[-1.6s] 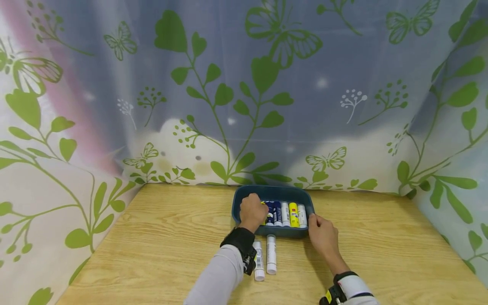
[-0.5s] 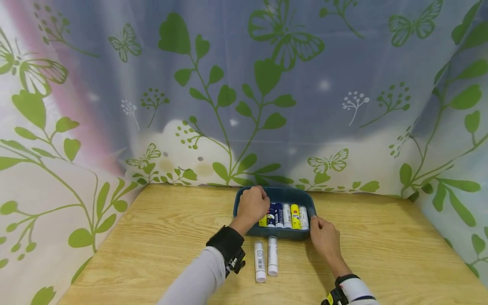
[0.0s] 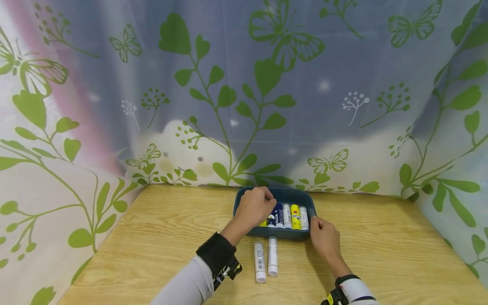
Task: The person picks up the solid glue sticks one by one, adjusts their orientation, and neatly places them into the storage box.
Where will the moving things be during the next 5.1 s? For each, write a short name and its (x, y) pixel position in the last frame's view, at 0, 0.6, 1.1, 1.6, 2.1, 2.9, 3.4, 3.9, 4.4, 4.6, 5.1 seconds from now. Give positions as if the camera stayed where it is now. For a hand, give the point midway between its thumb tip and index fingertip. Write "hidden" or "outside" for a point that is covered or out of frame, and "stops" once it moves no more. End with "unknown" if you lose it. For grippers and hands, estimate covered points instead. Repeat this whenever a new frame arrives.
white glue stick with barcode: (260, 262) (260, 262) (260, 262) (258, 262) (253, 263) (252, 262) stops
left hand: (273, 199) (268, 228) (259, 244) (260, 249) (259, 251) (256, 252) (253, 251) stops

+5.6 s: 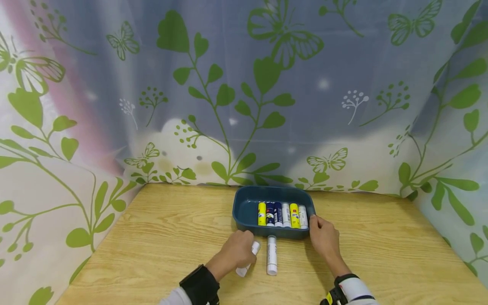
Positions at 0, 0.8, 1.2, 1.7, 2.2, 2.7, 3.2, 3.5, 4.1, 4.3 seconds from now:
white glue stick with barcode: (248, 259) (250, 255) (252, 252) (255, 243) (255, 225) (256, 208) (257, 204) (253, 207) stops
left hand: (251, 250) (253, 246) (256, 246) (260, 238) (258, 220) (256, 203) (260, 200) (253, 201) (253, 206) (253, 206)

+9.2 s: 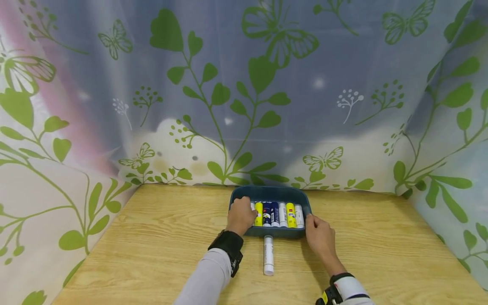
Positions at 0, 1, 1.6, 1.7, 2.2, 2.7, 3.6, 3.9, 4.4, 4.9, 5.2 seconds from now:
left hand: (254, 209) (256, 204) (280, 208) (281, 210) (282, 230) (274, 247) (271, 252) (269, 250) (265, 249) stops

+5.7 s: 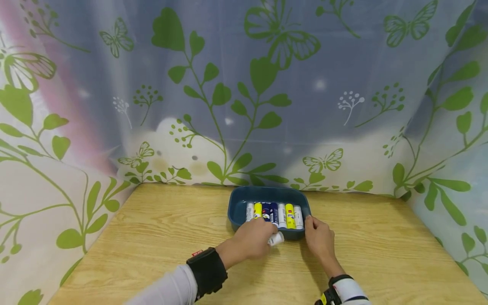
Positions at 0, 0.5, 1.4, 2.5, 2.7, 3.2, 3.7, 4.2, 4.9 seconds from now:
white glue stick: (268, 242) (263, 222) (244, 201) (242, 208) (244, 210) (244, 211) hidden hidden hidden
left hand: (269, 236) (268, 215) (249, 192) (246, 204) (247, 204) (248, 205) (249, 206) stops

